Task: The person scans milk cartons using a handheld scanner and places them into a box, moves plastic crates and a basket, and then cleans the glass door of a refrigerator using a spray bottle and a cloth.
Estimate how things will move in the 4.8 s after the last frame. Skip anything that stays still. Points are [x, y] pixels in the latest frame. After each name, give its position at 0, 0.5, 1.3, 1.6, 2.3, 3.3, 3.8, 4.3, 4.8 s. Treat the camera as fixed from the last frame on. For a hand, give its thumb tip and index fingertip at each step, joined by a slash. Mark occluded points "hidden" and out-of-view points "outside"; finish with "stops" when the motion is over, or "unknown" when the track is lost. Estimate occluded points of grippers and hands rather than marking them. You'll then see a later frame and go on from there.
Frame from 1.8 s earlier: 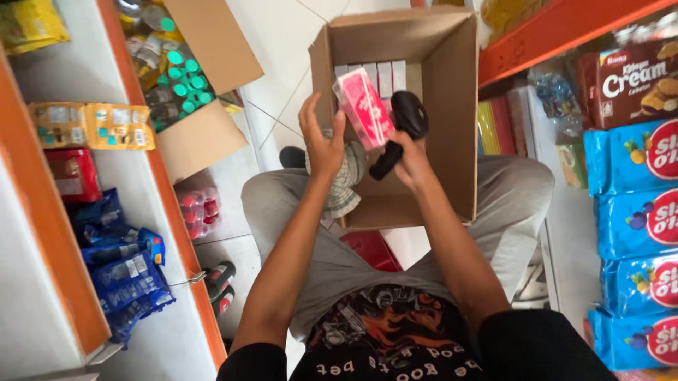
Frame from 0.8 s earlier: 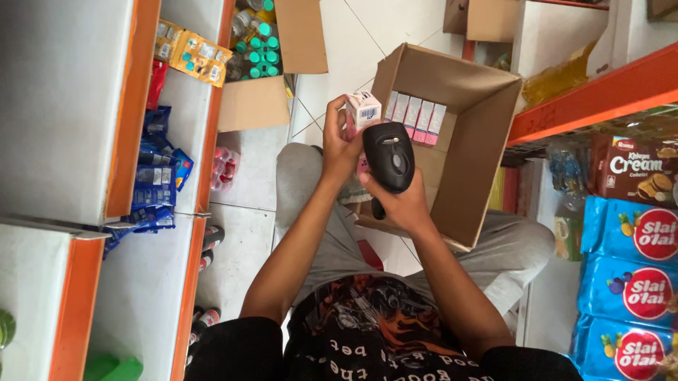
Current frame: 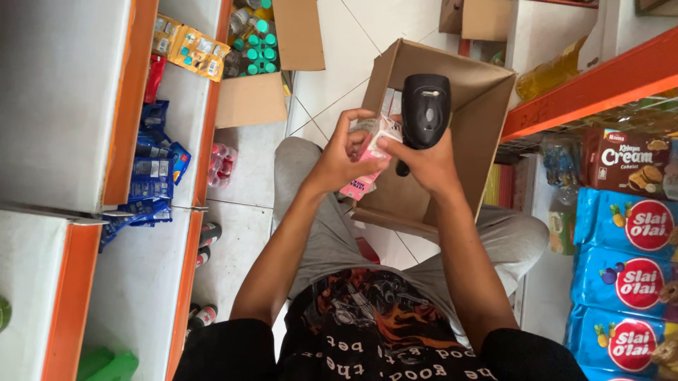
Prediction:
black handheld barcode scanner: [425, 111] [382, 109] outside outside outside [391, 82] [428, 129] [400, 135] [410, 133]
pink milk carton: [371, 157] [301, 115] outside outside outside hidden hidden hidden hidden
left hand: [384, 164]/[371, 114] [276, 116]/[236, 61] outside [9, 20]/outside outside [356, 93]/[365, 59] [381, 135]/[395, 110] [384, 141]/[392, 122] [386, 139]/[396, 121]
right hand: [383, 143]/[395, 120] [343, 150]/[357, 112] [66, 31]/outside outside outside [358, 81]/[368, 73] [409, 131]/[419, 132] [385, 136]/[392, 138] [397, 126]/[397, 128]

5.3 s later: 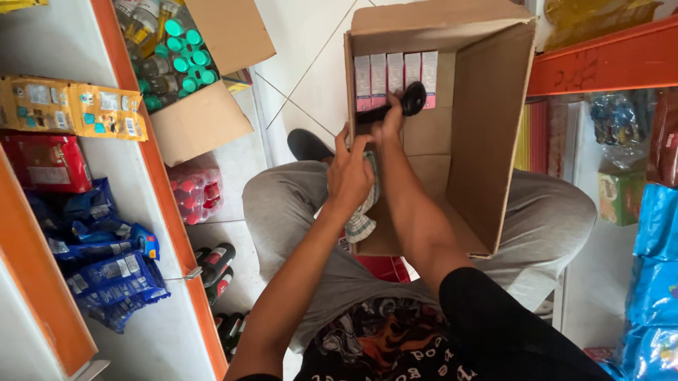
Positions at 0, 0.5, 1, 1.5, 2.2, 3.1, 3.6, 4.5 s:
black handheld barcode scanner: [409, 101] [424, 112] [423, 113] [423, 114] [426, 133] [377, 219] [340, 220] [298, 308]
pink milk carton: [395, 75] [395, 75] [395, 75] [395, 75] [393, 103] [317, 215] [306, 248] [253, 248]
left hand: [365, 162]/[370, 137] [366, 160]/[373, 137] [366, 160]/[374, 140] [367, 161]/[376, 142] [373, 154]/[368, 140] [299, 231]/[303, 193] [310, 275]/[292, 225] [262, 271]/[230, 226]
right hand: [391, 90]/[397, 84] [409, 96]/[409, 98] [407, 105]/[409, 104] [398, 97]/[407, 108] [405, 134]/[407, 135] [343, 246]/[347, 223] [298, 252]/[317, 231] [272, 332]/[275, 307]

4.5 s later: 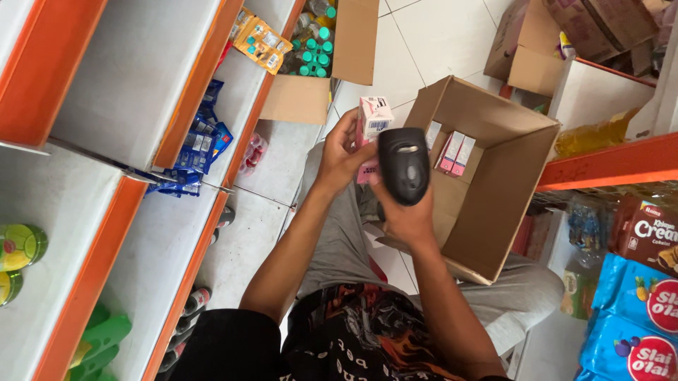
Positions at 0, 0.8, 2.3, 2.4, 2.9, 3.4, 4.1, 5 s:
black handheld barcode scanner: [404, 165] [427, 101] outside outside outside outside [460, 171] [431, 163]
pink milk carton: [373, 132] [337, 117] outside outside outside outside hidden hidden
left hand: [379, 143]/[372, 108] [318, 130]/[282, 64] outside outside outside outside [416, 167]/[432, 137] [418, 172]/[431, 153]
right hand: [372, 179]/[383, 162] [384, 134]/[402, 100] outside outside outside outside [442, 172]/[447, 174] [418, 161]/[422, 163]

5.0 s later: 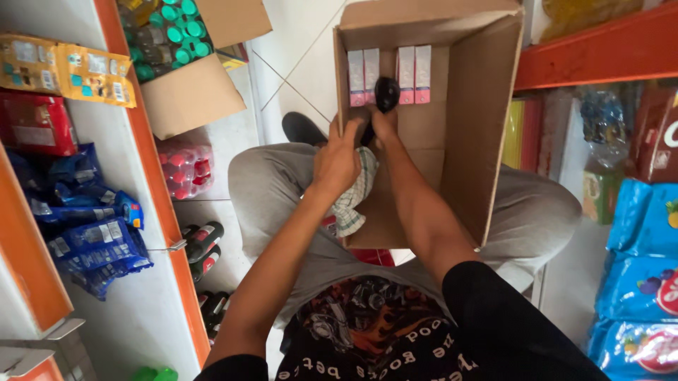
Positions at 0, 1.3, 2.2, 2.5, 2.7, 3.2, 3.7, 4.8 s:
black handheld barcode scanner: [386, 96] [418, 150] [354, 237] [331, 248] [321, 247] [342, 214] [282, 241] hidden
pink milk carton: [371, 74] [379, 135] [315, 201] [305, 189] [301, 184] [300, 247] [182, 289] hidden
left hand: [352, 151]/[358, 121] [364, 150]/[345, 118] [315, 207]/[310, 176] [309, 199]/[299, 172] [305, 200]/[295, 171] [312, 241]/[310, 208] [154, 322]/[47, 258] outside
right hand: [367, 103]/[375, 99] [392, 160]/[399, 151] [324, 257]/[328, 241] [306, 269]/[314, 253] [295, 268]/[302, 252] [301, 242]/[310, 211] [252, 282]/[257, 244] outside

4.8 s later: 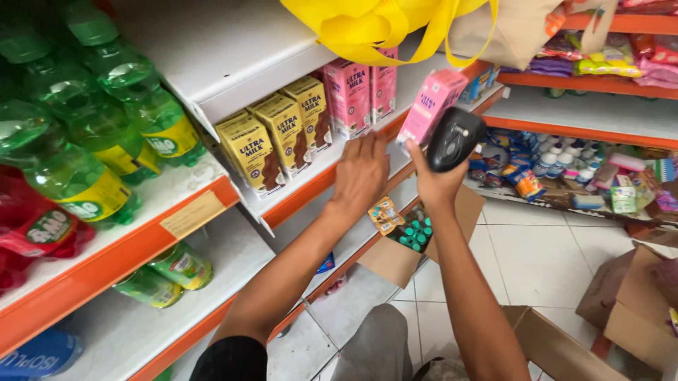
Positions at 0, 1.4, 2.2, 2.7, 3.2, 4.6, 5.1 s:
black handheld barcode scanner: [454, 140] [402, 105] [490, 233] outside [497, 368] outside outside
pink milk carton: [431, 108] [382, 82] [378, 87] stops
pink milk carton: [494, 344] [494, 344] [494, 344] [494, 344] [494, 344] [519, 374] [497, 367]
left hand: [385, 157]/[381, 138] [385, 158]/[379, 151] [463, 227]/[465, 216] [510, 363]/[527, 345] [506, 352]/[530, 335] [505, 365]/[516, 348] [496, 336]/[513, 358]
right hand: [410, 142]/[432, 135] [375, 115]/[396, 104] [461, 226]/[469, 220] outside [480, 360]/[487, 368] outside outside

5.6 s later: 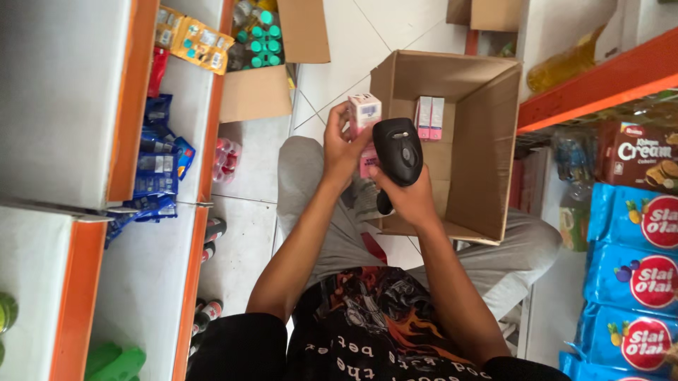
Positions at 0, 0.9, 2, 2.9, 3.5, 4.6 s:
black handheld barcode scanner: [397, 151] [427, 130] [280, 58] outside outside outside
pink milk carton: [366, 129] [372, 152] [177, 48] outside outside outside
left hand: [373, 127]/[355, 104] [384, 152]/[372, 119] [144, 34]/outside outside outside outside
right hand: [373, 172]/[380, 165] [389, 147]/[404, 140] [229, 111]/[228, 52] outside outside outside

